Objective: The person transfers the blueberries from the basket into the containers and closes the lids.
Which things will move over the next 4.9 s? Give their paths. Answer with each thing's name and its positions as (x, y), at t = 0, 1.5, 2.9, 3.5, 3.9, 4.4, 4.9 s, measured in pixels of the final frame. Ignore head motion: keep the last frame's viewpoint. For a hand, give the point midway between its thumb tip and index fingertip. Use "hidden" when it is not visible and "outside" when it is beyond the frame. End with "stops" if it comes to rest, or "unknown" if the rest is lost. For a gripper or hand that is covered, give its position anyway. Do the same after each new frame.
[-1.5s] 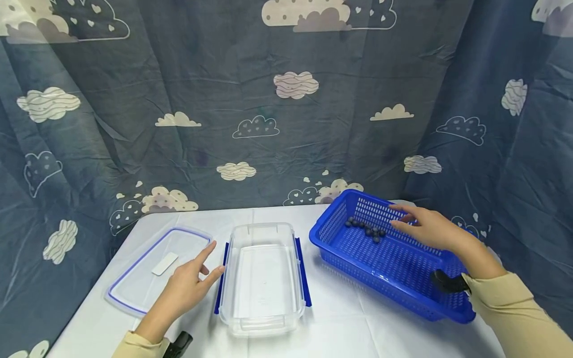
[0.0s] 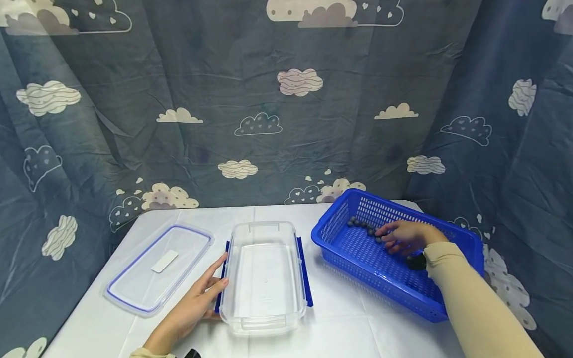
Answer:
blueberry: (378, 240) (377, 231) (305, 216) (260, 236) (251, 246) (251, 250) (238, 259)
right hand: (388, 236) (386, 231) (316, 216) (272, 236) (263, 247) (262, 251) (258, 250)

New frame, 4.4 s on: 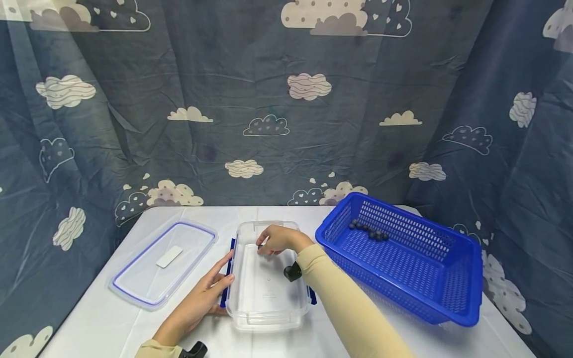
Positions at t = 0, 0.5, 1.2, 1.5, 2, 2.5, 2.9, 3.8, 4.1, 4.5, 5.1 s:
blueberry: (260, 247) (247, 255) stops
right hand: (266, 249) (263, 248) (275, 234) (281, 228) (300, 218) (330, 210) (352, 209) (396, 233) (393, 236) (394, 244) (388, 235)

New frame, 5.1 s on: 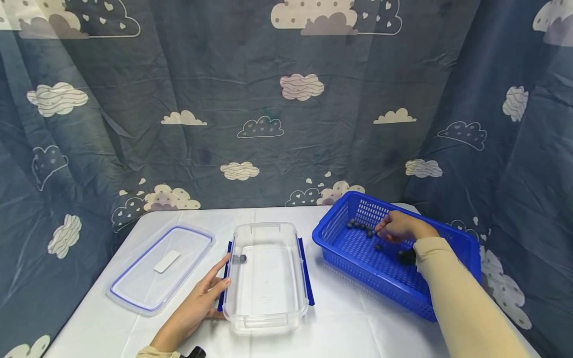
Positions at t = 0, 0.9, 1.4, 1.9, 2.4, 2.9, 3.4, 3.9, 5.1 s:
blueberry: (378, 233) (361, 220) (348, 215) (331, 211) (307, 215) (281, 222) (263, 239) (256, 246) (254, 246)
right hand: (385, 234) (369, 221) (357, 215) (338, 212) (314, 214) (288, 223) (270, 241) (264, 247) (282, 226)

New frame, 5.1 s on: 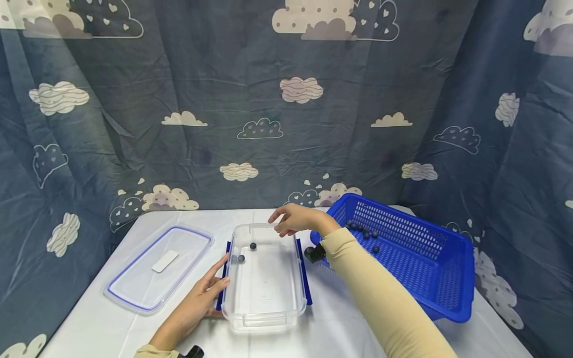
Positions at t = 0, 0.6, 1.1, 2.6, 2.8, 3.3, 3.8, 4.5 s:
blueberry: (375, 250) (375, 250) (375, 250) (375, 250) (375, 247) (375, 246) (370, 238) (352, 225)
right hand: (281, 226) (308, 217) (332, 211) (384, 245) (383, 247) (383, 247) (379, 238) (360, 224)

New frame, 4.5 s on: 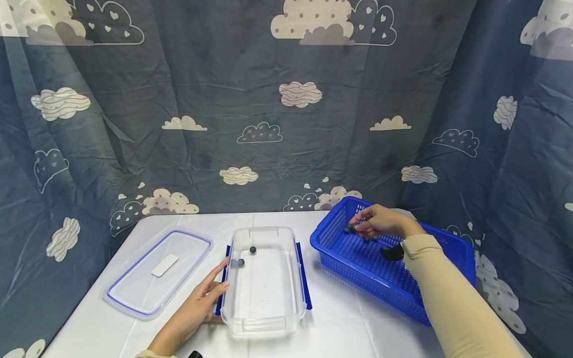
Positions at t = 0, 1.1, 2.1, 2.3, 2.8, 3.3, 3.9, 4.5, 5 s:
blueberry: (352, 228) (304, 221) (266, 236) (262, 242) (253, 253) (250, 256) (248, 261) stops
right hand: (360, 227) (312, 221) (275, 236) (271, 242) (262, 253) (262, 253) (273, 236) (297, 220) (335, 213)

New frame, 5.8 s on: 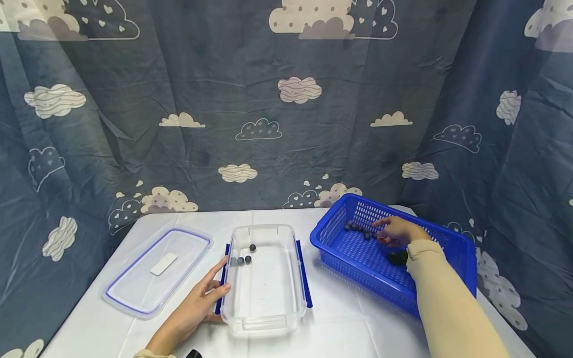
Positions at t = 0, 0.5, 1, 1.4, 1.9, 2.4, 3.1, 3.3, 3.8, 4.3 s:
blueberry: (374, 235) (374, 235) (375, 236) (379, 238) (378, 234) (377, 230) (364, 224) (358, 221) (342, 215) (320, 213)
right hand: (383, 229) (382, 233) (384, 238) (388, 241) (388, 234) (386, 230) (371, 222) (365, 219) (350, 213) (327, 212)

